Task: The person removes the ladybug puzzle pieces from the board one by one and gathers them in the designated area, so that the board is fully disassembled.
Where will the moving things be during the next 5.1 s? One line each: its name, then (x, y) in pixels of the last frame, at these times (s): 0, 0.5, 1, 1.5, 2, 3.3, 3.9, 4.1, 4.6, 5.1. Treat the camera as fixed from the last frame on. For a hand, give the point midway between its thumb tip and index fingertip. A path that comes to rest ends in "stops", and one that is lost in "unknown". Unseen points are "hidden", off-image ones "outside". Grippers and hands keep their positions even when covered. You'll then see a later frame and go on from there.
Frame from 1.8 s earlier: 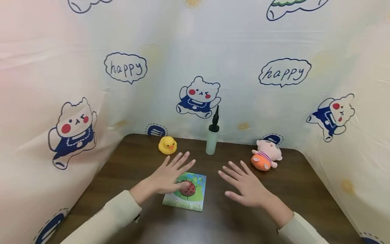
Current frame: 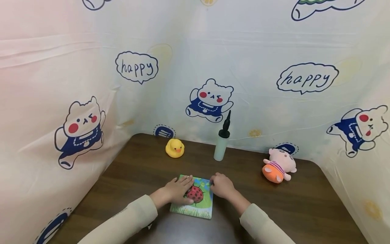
blue and green corner puzzle piece: (207, 184) (207, 185) (207, 185) (219, 181) (268, 194) (272, 196) stops
right hand: (206, 186) (204, 183) (203, 183) (219, 176) (266, 190) (271, 191) (234, 187) (221, 186) (194, 187) (193, 187)

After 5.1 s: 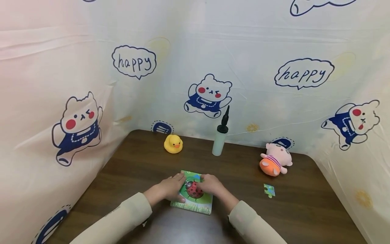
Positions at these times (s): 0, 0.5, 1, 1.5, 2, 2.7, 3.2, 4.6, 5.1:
blue and green edge puzzle piece: (197, 178) (198, 178) (198, 178) (198, 179) (198, 178) (237, 172) (247, 178) (245, 180) (245, 180)
right hand: (193, 182) (196, 184) (196, 181) (195, 180) (194, 183) (234, 174) (245, 177) (186, 188) (188, 188)

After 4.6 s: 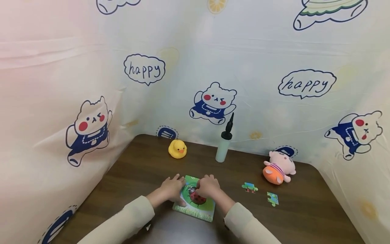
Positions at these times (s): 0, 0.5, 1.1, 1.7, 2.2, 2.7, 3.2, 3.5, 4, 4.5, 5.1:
green corner puzzle piece with antennae: (191, 181) (191, 181) (190, 180) (191, 181) (190, 180) (207, 171) (230, 179) stops
right hand: (190, 192) (192, 192) (189, 190) (190, 183) (189, 180) (203, 168) (227, 176) (227, 177) (227, 175) (208, 188) (204, 203)

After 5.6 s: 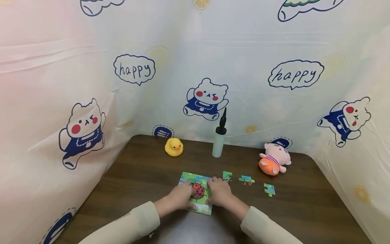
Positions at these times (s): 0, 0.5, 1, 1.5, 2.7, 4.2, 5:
red and green edge puzzle piece: (206, 192) (206, 192) (206, 189) (252, 189) (267, 202) stops
red black-spotted puzzle piece: (197, 191) (197, 191) (197, 191) (197, 191) (197, 191) (194, 189) (202, 180)
left hand: (188, 206) (192, 202) (192, 203) (189, 202) (187, 197) (179, 201) (180, 200)
right hand: (201, 196) (202, 196) (205, 189) (248, 182) (265, 193) (192, 192) (200, 180)

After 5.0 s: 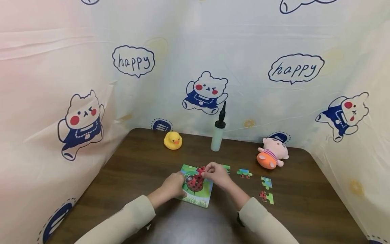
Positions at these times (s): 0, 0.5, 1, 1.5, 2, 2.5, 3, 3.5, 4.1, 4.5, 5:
red black-spotted puzzle piece: (200, 174) (247, 186) (245, 187) stops
green puzzle piece with ladybug head: (186, 180) (186, 180) (186, 180) (186, 180) (186, 180) (182, 183) (179, 183) (176, 182) (178, 180) (190, 171) (220, 178)
left hand: (179, 193) (181, 192) (181, 192) (180, 187) (178, 186) (175, 187) (169, 180) stops
right hand: (199, 174) (245, 184) (243, 184) (227, 180) (198, 182) (182, 187) (177, 186) (174, 184) (175, 182) (189, 171) (219, 177)

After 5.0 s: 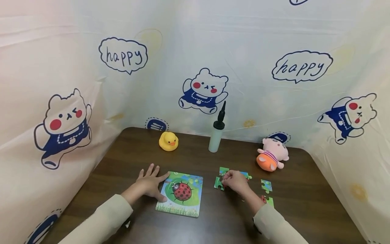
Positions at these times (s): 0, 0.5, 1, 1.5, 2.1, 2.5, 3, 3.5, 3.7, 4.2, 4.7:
grass-patterned corner puzzle piece: (193, 209) (193, 209) (193, 209) (193, 209) (191, 211) (193, 210) (219, 197) (273, 223) (276, 228) stops
left hand: (162, 187) (162, 187) (162, 187) (172, 195) stops
right hand: (217, 182) (221, 183) (197, 193) (189, 206) (189, 210) (189, 204) (213, 188) (262, 212) (267, 219) (268, 217) (261, 206)

